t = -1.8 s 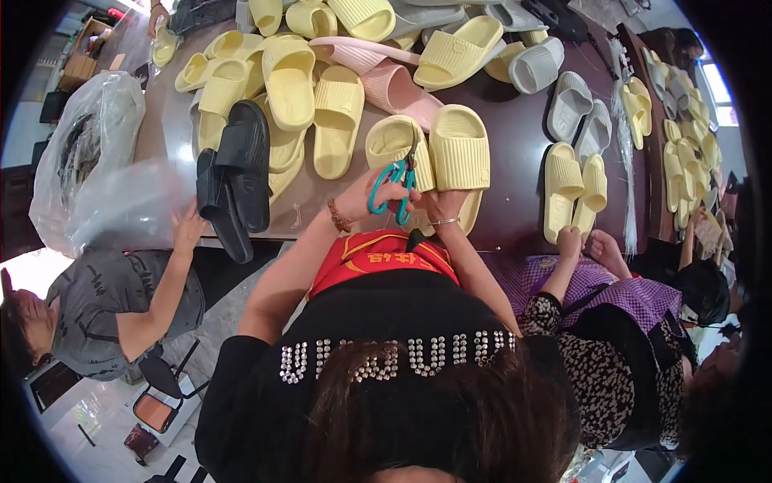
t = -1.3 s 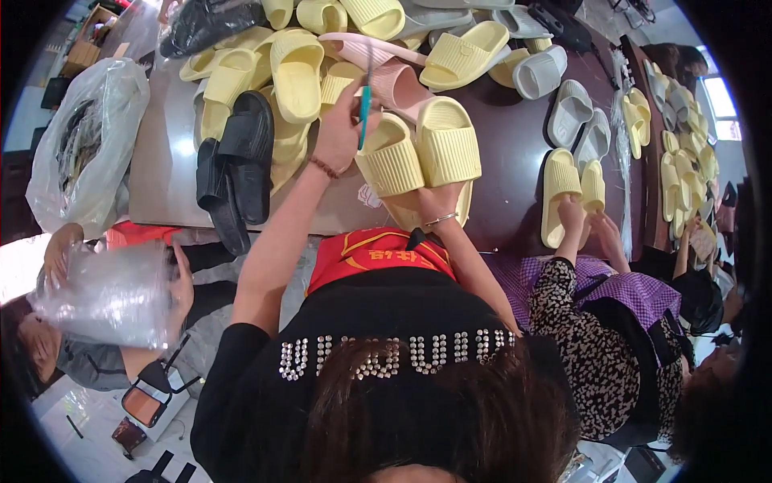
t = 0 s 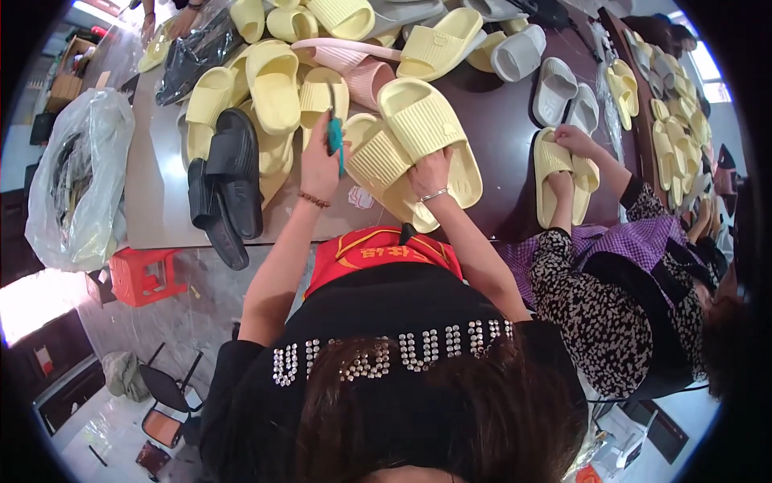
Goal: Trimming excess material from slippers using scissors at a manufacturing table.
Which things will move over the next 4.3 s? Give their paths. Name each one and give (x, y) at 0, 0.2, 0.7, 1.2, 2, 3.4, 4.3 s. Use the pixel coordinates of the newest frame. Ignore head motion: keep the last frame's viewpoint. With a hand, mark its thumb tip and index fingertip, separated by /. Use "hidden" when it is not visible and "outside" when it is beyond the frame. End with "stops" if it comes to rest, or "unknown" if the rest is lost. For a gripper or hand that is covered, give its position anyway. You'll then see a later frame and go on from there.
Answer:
teal-handled scissors: (335, 130) (329, 140) (344, 138) (335, 150) (316, 164) (353, 166) (360, 192)
yellow ribbed slipper: (384, 169) (385, 168) (392, 182) (388, 193) (388, 193) (369, 200) (403, 145)
yellow ribbed slipper: (431, 135) (431, 135) (436, 138) (435, 147) (393, 167) (373, 178) (445, 160)
left hand: (349, 147)/(329, 113) (344, 155)/(329, 125) (339, 156)/(341, 119) (331, 162)/(345, 131) (303, 176)/(322, 145) (342, 174)/(363, 149) (359, 202)/(356, 174)
right hand: (410, 161)/(412, 138) (408, 165)/(406, 140) (426, 168)/(419, 148) (427, 179)/(416, 158) (376, 208)/(356, 196) (360, 218)/(340, 209) (422, 145)/(438, 152)

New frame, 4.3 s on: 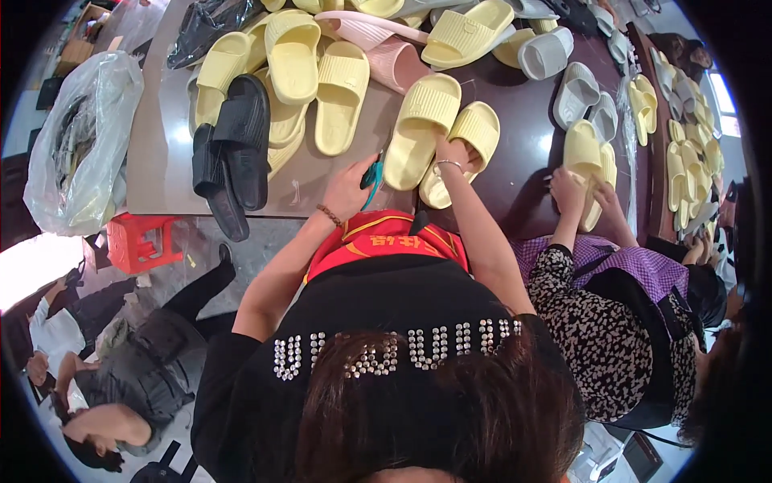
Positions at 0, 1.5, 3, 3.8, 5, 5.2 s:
teal-handled scissors: (375, 173) (401, 184) (385, 139) (397, 151) (413, 142) (416, 140)
yellow ribbed slipper: (422, 130) (450, 137) (424, 147) (405, 149) (401, 160) (404, 161)
yellow ribbed slipper: (463, 151) (480, 131) (472, 148) (455, 140) (445, 139) (446, 138)
left hand: (373, 183)/(373, 154) (393, 193)/(404, 166) (386, 153)/(384, 126) (399, 164)/(396, 136) (413, 152)/(423, 149) (415, 150)/(424, 149)
right hand: (442, 133)/(456, 142) (486, 131)/(475, 128) (443, 152)/(454, 143) (426, 147)/(443, 140) (419, 153)/(429, 146) (420, 152)/(428, 144)

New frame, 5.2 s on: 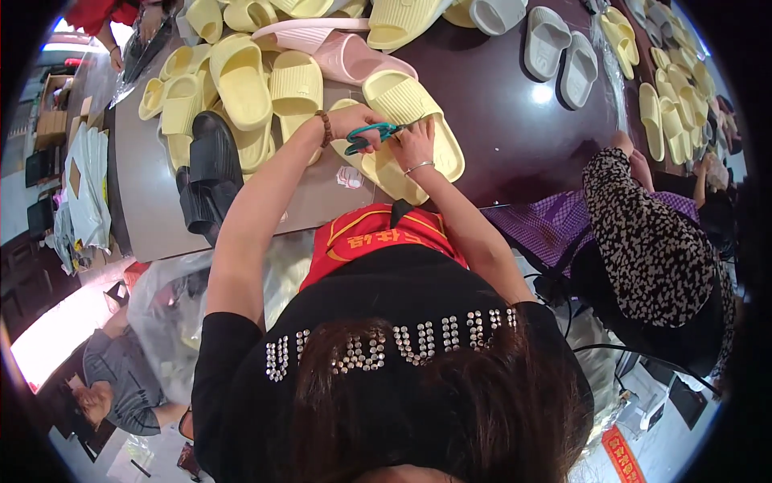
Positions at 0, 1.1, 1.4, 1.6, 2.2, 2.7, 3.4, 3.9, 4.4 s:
teal-handled scissors: (378, 133) (384, 119) (372, 131) (361, 118) (358, 117) (370, 106) (324, 155) (332, 138) (332, 127)
yellow ribbed slipper: (376, 155) (375, 154) (369, 160) (368, 175) (358, 182) (349, 183) (355, 145) (345, 149) (346, 147)
yellow ribbed slipper: (414, 121) (413, 120) (409, 125) (400, 128) (389, 136) (383, 135) (405, 119) (399, 124) (405, 122)
left hand: (379, 144)/(389, 140) (383, 139)/(396, 121) (374, 151)/(382, 131) (363, 139)/(374, 119) (363, 137)/(371, 117) (373, 127)/(379, 108) (332, 174)/(334, 150) (337, 159)/(345, 138) (336, 146)/(344, 126)
right hand: (391, 142)/(397, 131) (389, 141)/(398, 125) (390, 141)/(396, 131) (385, 136)/(389, 127) (381, 137)/(384, 127) (382, 134)/(379, 118) (406, 128)/(420, 126) (404, 121)/(417, 122) (403, 115)/(419, 120)

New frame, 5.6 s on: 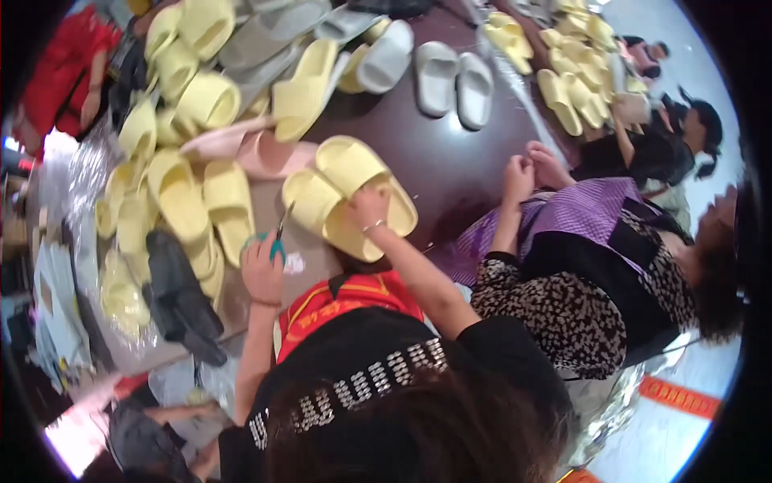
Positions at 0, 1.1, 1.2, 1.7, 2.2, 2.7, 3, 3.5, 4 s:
teal-handled scissors: (277, 239) (282, 268) (282, 271) (272, 281) (252, 295) (269, 297) (265, 275) (261, 277) (281, 261)
yellow ribbed slipper: (328, 214) (421, 186) (421, 186) (421, 186) (421, 186) (421, 186) hidden hidden hidden
yellow ribbed slipper: (367, 181) (454, 168) (454, 168) (454, 168) (454, 168) (454, 168) hidden hidden hidden
yellow ribbed slipper: (229, 208) (229, 208) (229, 208) (229, 208) (272, 205) (351, 183) (329, 188) (316, 186) (337, 186)
yellow ribbed slipper: (179, 196) (179, 196) (179, 196) (179, 196) (179, 196) (179, 196) (179, 196) (283, 237) (302, 241)
left hand: (276, 254)/(274, 233) (283, 279)/(277, 263) (283, 280)/(278, 264) (274, 289)/(265, 275) (259, 304)/(249, 292) (274, 307)/(268, 291) (270, 284)/(261, 270) (267, 280)/(256, 269) (287, 265)/(272, 251)
right hand: (345, 200)/(359, 200) (387, 196)/(401, 177) (374, 203)/(389, 184) (265, 214)/(258, 194) (288, 189)/(280, 166) (374, 179)/(378, 170) (320, 204)/(327, 200) (310, 211)/(312, 188) (336, 216)/(329, 192)

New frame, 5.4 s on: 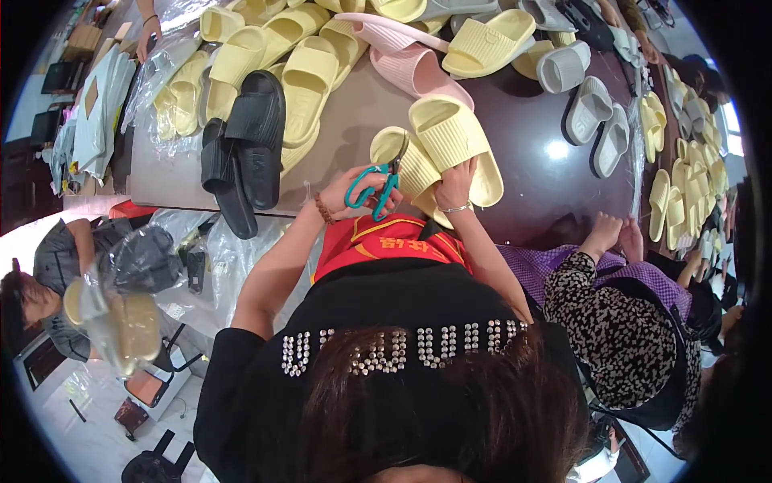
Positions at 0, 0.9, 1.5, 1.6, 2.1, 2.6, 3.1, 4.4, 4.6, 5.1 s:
teal-handled scissors: (382, 181) (351, 141) (372, 166) (367, 165) (319, 142) (350, 168) (369, 162) (369, 176) (381, 181) (349, 192)
yellow ribbed slipper: (457, 145) (473, 139) (462, 139) (459, 139) (462, 150) (458, 142) (490, 142) (598, 188) (623, 202) (623, 202)
yellow ribbed slipper: (413, 173) (424, 159) (421, 164) (421, 164) (421, 164) (416, 166) (435, 163) (552, 188) (574, 199) (574, 199)
left hand: (382, 176)/(395, 174) (361, 138)/(361, 125) (380, 167)/(377, 154) (378, 167)/(374, 153) (329, 142)/(321, 128) (355, 173)/(348, 158) (375, 164)/(369, 146) (375, 184)/(369, 167) (385, 190)/(381, 170) (357, 201)/(347, 183)
right hand: (436, 172)/(437, 149) (449, 158)/(459, 140) (472, 154)/(465, 152) (481, 154)/(470, 154) (340, 192)/(341, 196) (442, 173)/(454, 177) (461, 160)/(469, 158) (568, 196)/(583, 196) (517, 178)/(538, 165) (458, 67)/(474, 42)

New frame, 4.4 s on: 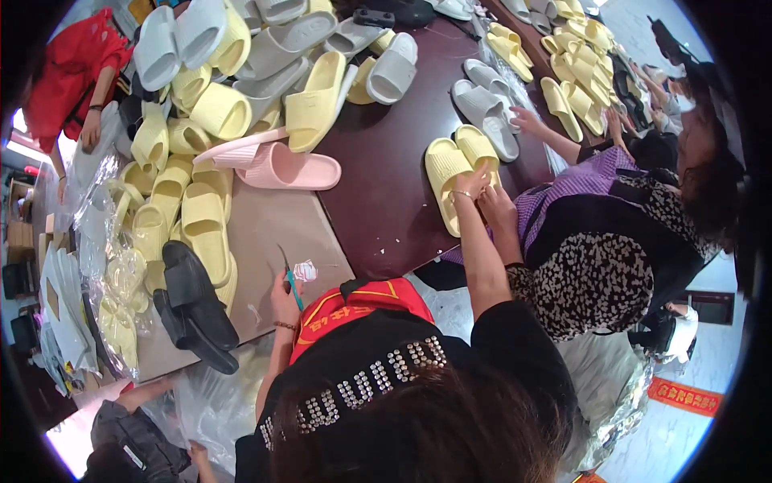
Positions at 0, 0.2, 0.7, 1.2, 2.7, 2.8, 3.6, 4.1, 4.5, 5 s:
teal-handled scissors: (291, 278) (302, 276) (284, 298) (290, 288) hidden hidden (241, 247) (252, 244) (225, 255) (229, 211)
yellow ribbed slipper: (479, 157) (497, 159) stops
yellow ribbed slipper: (449, 181) (473, 176) stops
yellow ribbed slipper: (314, 101) (314, 101) (313, 103) (332, 127) (258, 175) (258, 175) (258, 175) (255, 167) (292, 175) (299, 199)
yellow ribbed slipper: (222, 111) (222, 111) (222, 111) (222, 111) (230, 246) (240, 246) (282, 239) (280, 250) (280, 250) (274, 244)
left hand: (298, 282)/(288, 270) (307, 282)/(297, 267) (292, 302)/(279, 292) (296, 294)/(284, 283) (233, 216)/(234, 205) (238, 213)/(236, 205) (249, 241)/(233, 233) (261, 248)/(243, 232) (238, 254)/(216, 240) (235, 216)/(218, 201)
right hand: (467, 177)/(481, 166) (402, 204)/(411, 181) (292, 158)/(288, 130) (316, 151)/(331, 133) (286, 255)/(270, 232) (295, 256)/(279, 233) (300, 260)/(291, 244) (293, 183)/(303, 179) (309, 212)/(306, 196) (300, 237)/(312, 216)

